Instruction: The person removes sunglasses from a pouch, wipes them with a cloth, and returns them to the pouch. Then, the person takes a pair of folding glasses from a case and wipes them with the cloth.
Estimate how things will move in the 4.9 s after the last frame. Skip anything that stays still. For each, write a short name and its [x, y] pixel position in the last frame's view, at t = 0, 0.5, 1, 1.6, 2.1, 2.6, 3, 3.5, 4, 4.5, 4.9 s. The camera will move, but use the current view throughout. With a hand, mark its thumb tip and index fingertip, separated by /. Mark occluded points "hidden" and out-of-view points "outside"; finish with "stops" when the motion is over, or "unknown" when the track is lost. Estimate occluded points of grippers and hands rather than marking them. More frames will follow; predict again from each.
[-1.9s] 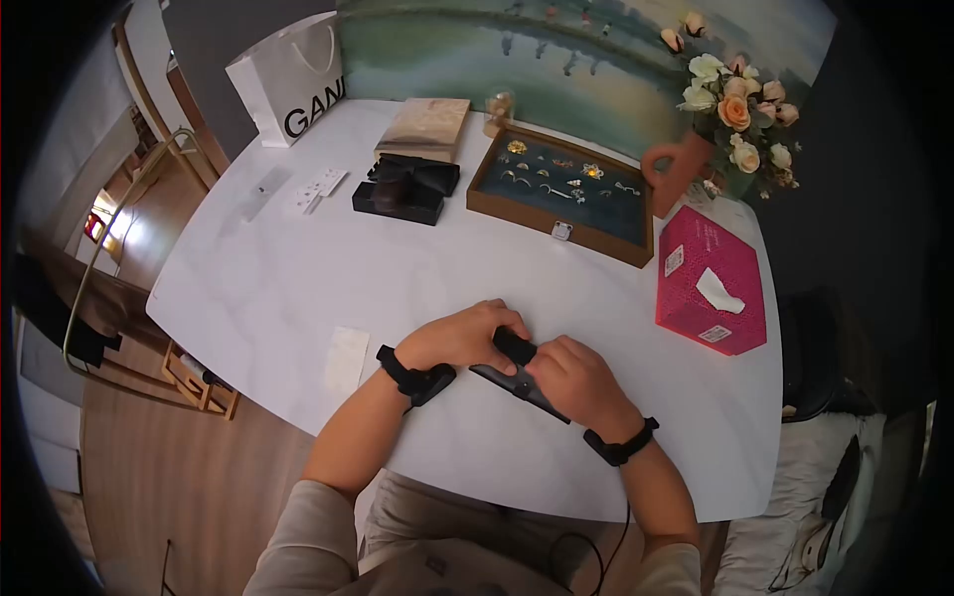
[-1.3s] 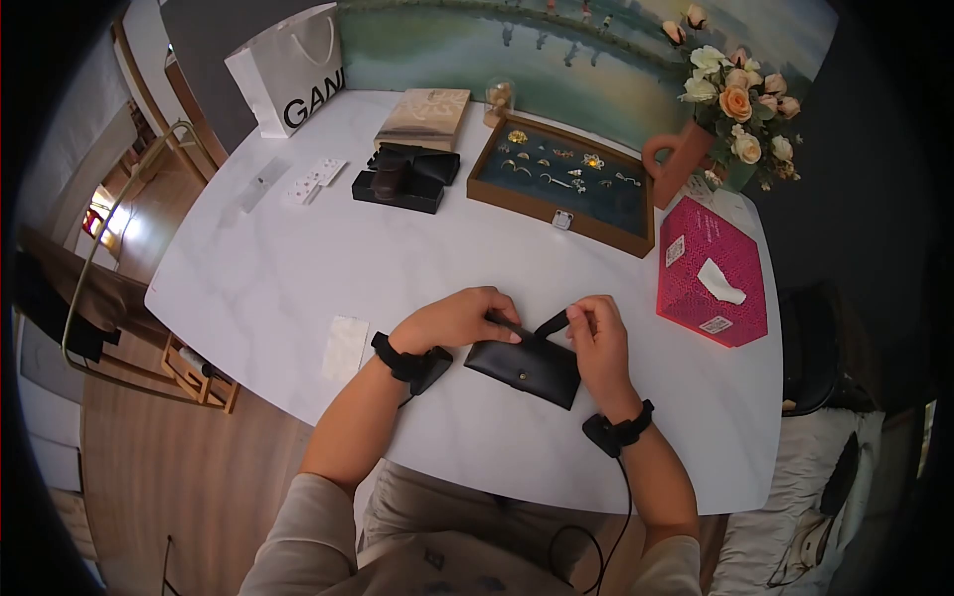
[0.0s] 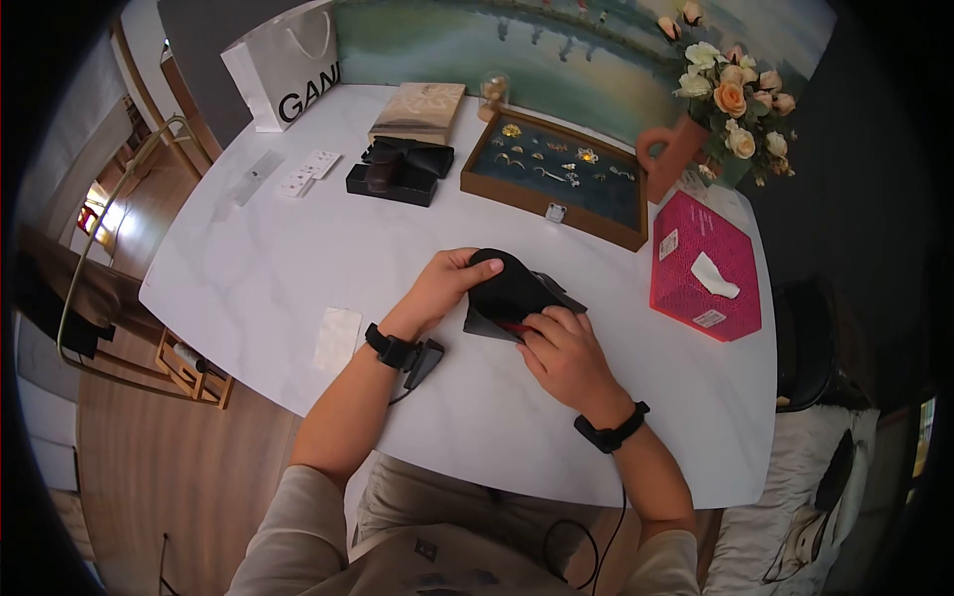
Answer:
black leather glasses pouch: [511, 298] [513, 318] [521, 322] [434, 248] [343, 237] stops
sunglasses with red arms: [520, 326] [504, 315] [563, 296] [585, 299] [577, 299] [573, 299] [571, 300] [571, 303] [552, 310] [549, 293] [555, 309]
small white cleaning cloth: [337, 338] [337, 338] [337, 338] [337, 338] [337, 338] [422, 343] [497, 345] [543, 341] [529, 344] [558, 319] [579, 300]
left hand: [499, 261]/[508, 270] [507, 275]/[511, 282] [509, 275]/[515, 280] [400, 223]/[391, 226] [312, 221]/[316, 214] [359, 340]/[357, 317] [504, 320]/[509, 311] [556, 303]/[565, 278] [552, 294]/[566, 292] [544, 285]/[559, 277] [547, 295]/[564, 288]
right hand: [526, 350]/[530, 342] [535, 338]/[528, 318] [572, 309]/[570, 295] [596, 299]/[584, 287] [594, 301]/[583, 291] [592, 301]/[579, 289] [590, 302]/[575, 290] [589, 297]/[572, 286] [579, 305]/[559, 292] [575, 312]/[565, 289] [574, 299]/[577, 288]

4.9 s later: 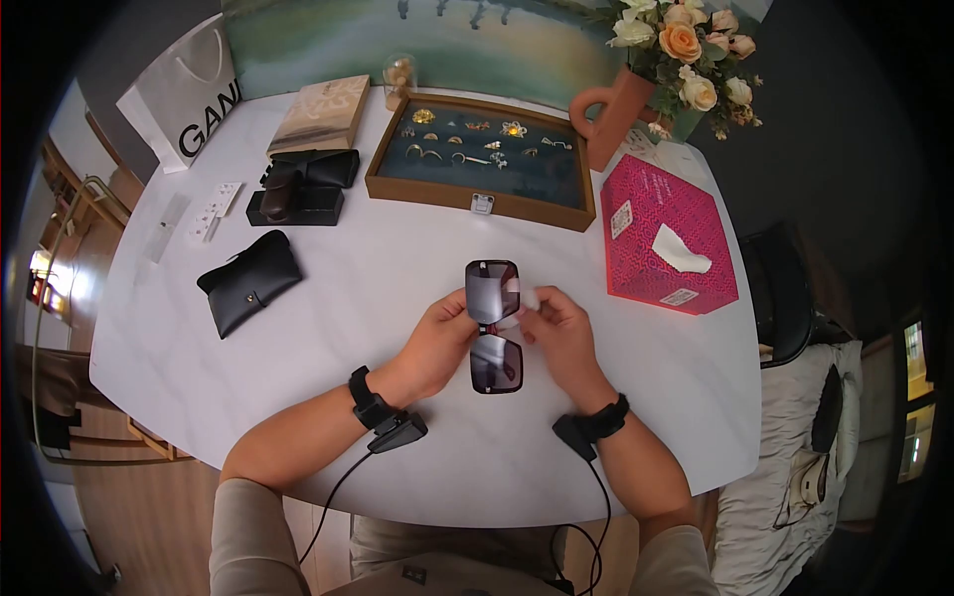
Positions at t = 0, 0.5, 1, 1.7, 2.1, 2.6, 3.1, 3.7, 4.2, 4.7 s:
sunglasses with red arms: [493, 326] [493, 334] [489, 328] [489, 329] [489, 330] [488, 326] [478, 316] [475, 314] [478, 311] [493, 329]
small white cleaning cloth: [523, 305] [537, 285] [497, 317] [539, 297] [531, 305] [505, 328] [481, 353] [487, 315] [505, 320] [532, 305]
left hand: [482, 312]/[501, 299] [484, 309]/[497, 316] [478, 303]/[493, 312] [478, 313]/[497, 312] [481, 307]/[498, 312] [477, 308]/[494, 313] [470, 301]/[486, 302] [467, 300]/[487, 296] [466, 295]/[484, 294] [483, 310]/[499, 307]
right hand: [515, 309]/[517, 294] [532, 299]/[531, 290] [509, 322]/[509, 309] [539, 301]/[535, 297] [536, 310]/[532, 301] [520, 337]/[507, 333] [502, 360]/[491, 356] [509, 335]/[501, 325] [519, 318]/[507, 314] [547, 297]/[540, 291]

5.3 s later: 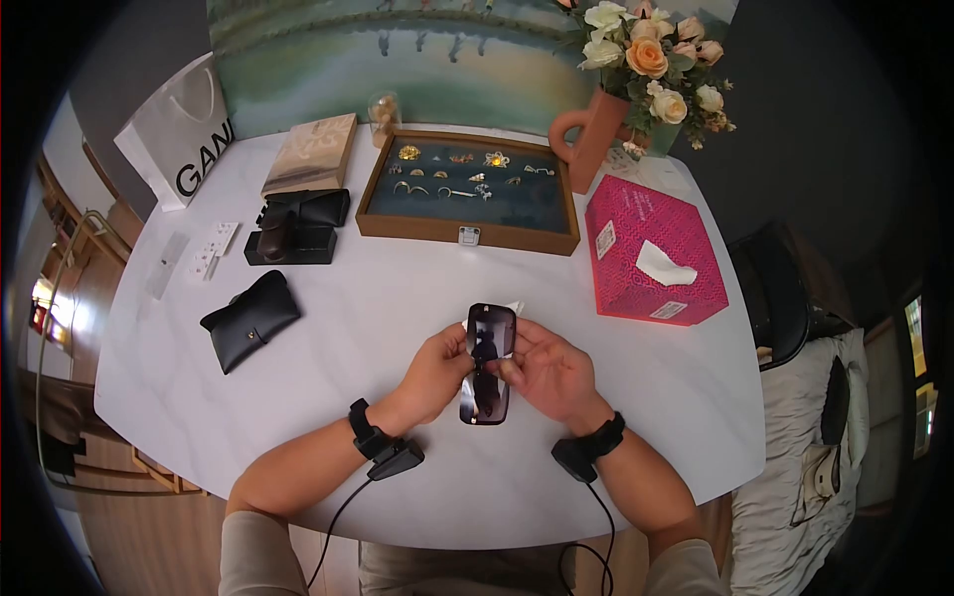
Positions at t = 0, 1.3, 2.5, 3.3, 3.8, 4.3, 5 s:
sunglasses with red arms: [486, 364] [483, 365] [507, 351] [473, 328] [477, 340] [479, 349] [450, 317]
small white cleaning cloth: [513, 311] [500, 337] [526, 327] [531, 311] [537, 302] [524, 332] [535, 329]
left hand: [479, 357]/[494, 340] [469, 352]/[487, 336] [496, 356]/[500, 357] [457, 323]/[469, 335] [467, 331]/[475, 346] [476, 342]/[481, 358] [446, 309]/[453, 326]
right hand: [539, 352]/[489, 321] [506, 345]/[503, 334] [534, 314]/[532, 329] [547, 306]/[547, 328] [556, 306]/[544, 316] [543, 318]/[527, 335] [548, 323]/[540, 322]

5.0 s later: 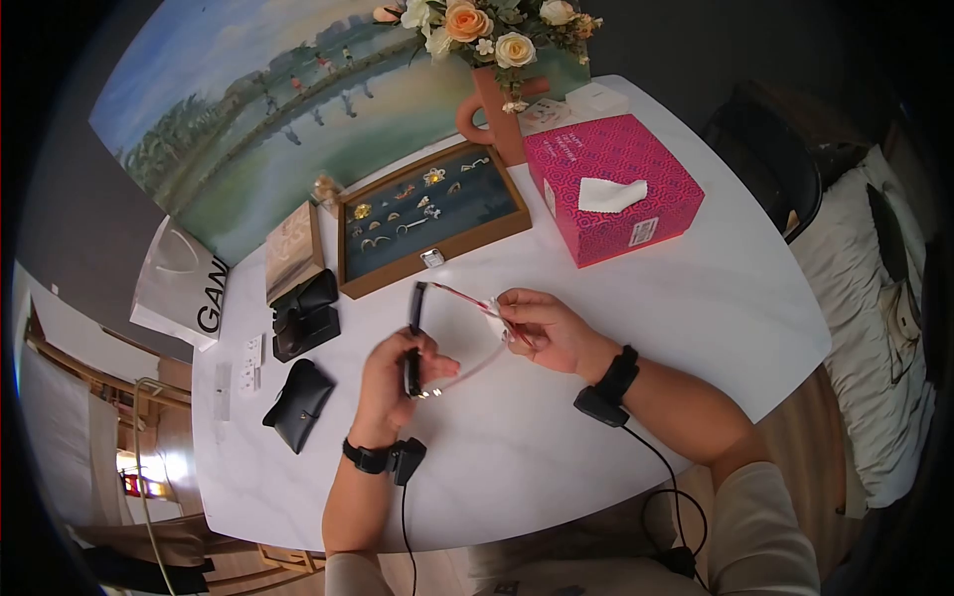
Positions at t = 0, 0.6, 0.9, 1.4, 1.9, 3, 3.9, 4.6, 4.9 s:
sunglasses with red arms: [417, 341] [400, 322] [435, 328] [448, 331] [444, 331] [433, 337] [437, 336] [443, 340] [446, 341]
small white cleaning cloth: [498, 317] [492, 308] [471, 327] [474, 336] [469, 335] [473, 327] [484, 334] hidden hidden
left hand: [412, 337]/[424, 347] [397, 324]/[405, 329] [424, 331]/[437, 338] [436, 341]/[454, 336] [441, 343]/[462, 331] [441, 337]/[465, 315] [432, 340]/[477, 318] unknown
right hand: [507, 306]/[501, 309] [499, 311]/[500, 302] [479, 341]/[476, 334] [480, 341]/[473, 338] [479, 343]/[474, 332] [485, 333]/[479, 324] [490, 323]/[480, 337] [487, 335]/[484, 346] [494, 344]/[485, 354]

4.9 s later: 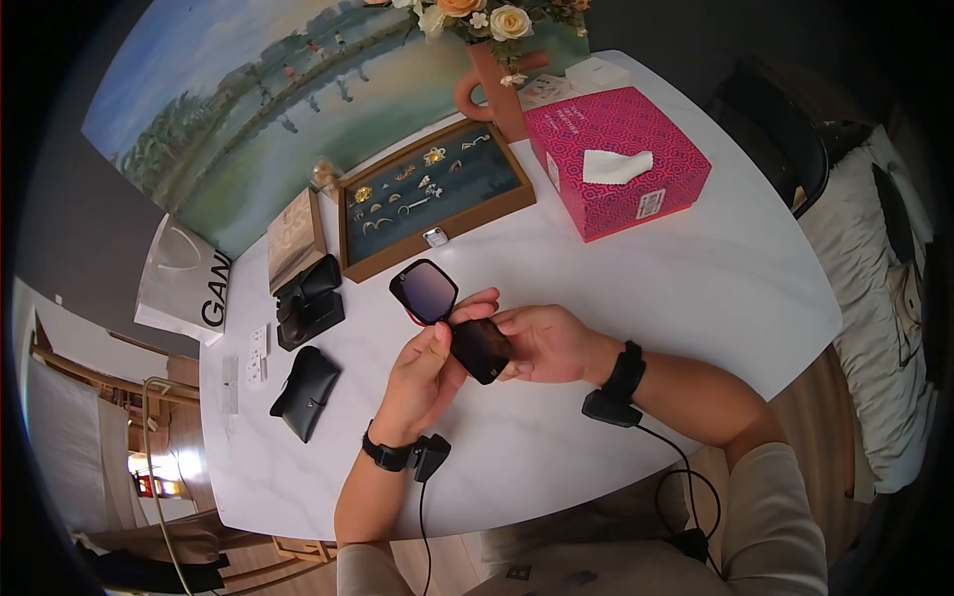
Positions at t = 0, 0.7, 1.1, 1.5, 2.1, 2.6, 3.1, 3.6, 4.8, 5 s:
sunglasses with red arms: [450, 320] [441, 326] [415, 309] [417, 309] [401, 313] [386, 313] [457, 325] [460, 320] [471, 327] [481, 328]
small white cleaning cloth: hidden hidden [478, 355] [489, 360] [507, 321] [521, 289] [509, 336] [525, 301] [520, 347] [517, 346]
left hand: [438, 321]/[489, 307] [428, 331]/[482, 323] [397, 308]/[440, 284] [396, 311]/[436, 288] [372, 320]/[405, 303] [370, 314]/[393, 317] [432, 321]/[464, 327] [444, 319]/[466, 321] [459, 327]/[464, 323] [470, 333]/[469, 327]
right hand: [500, 322]/[491, 332] [492, 331]/[499, 346] [486, 332]/[476, 341] [482, 339]/[470, 328] [479, 364]/[468, 355] [514, 286]/[505, 283] [497, 330]/[487, 334] [518, 291]/[497, 275] [499, 340]/[483, 344] [489, 332]/[484, 327]

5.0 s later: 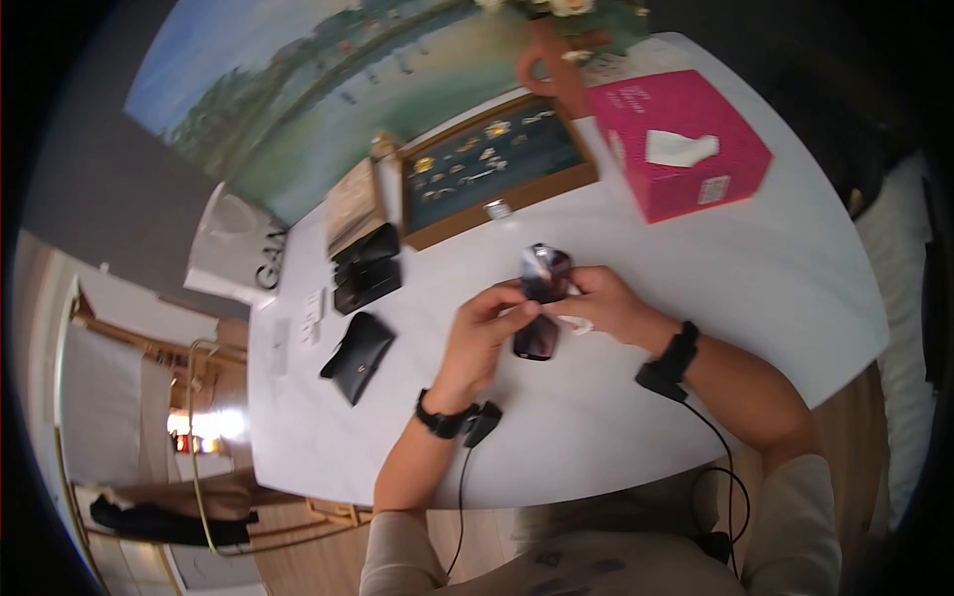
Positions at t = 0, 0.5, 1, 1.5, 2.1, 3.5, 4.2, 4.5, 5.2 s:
black leather glasses pouch: [358, 356] [358, 356] [362, 339] [506, 335] [568, 383] [541, 352] [544, 356] [545, 360] [526, 330]
sunglasses with red arms: [541, 301] [555, 318] [552, 318] [573, 319] [516, 338] [524, 342] [537, 344] [552, 352] [518, 340]
small white cleaning cloth: [575, 322] [593, 329] [591, 330] [571, 327] [543, 324] hidden [559, 318] [561, 324] [542, 334]
left hand: [530, 305]/[529, 299] [452, 341]/[450, 333] [368, 373]/[335, 348] [517, 397]/[490, 320] [557, 407]/[564, 370] [520, 376]/[502, 358] [523, 383]/[516, 360] [522, 386]/[517, 366] [514, 381]/[522, 374]
right hand: [548, 306]/[543, 300] [552, 319]/[543, 317] [552, 317]/[543, 316] [566, 320]/[548, 316] [538, 331]/[550, 319] [554, 328]/[559, 327] [550, 328]/[553, 325] [553, 336]/[560, 333] [545, 325]/[543, 320]

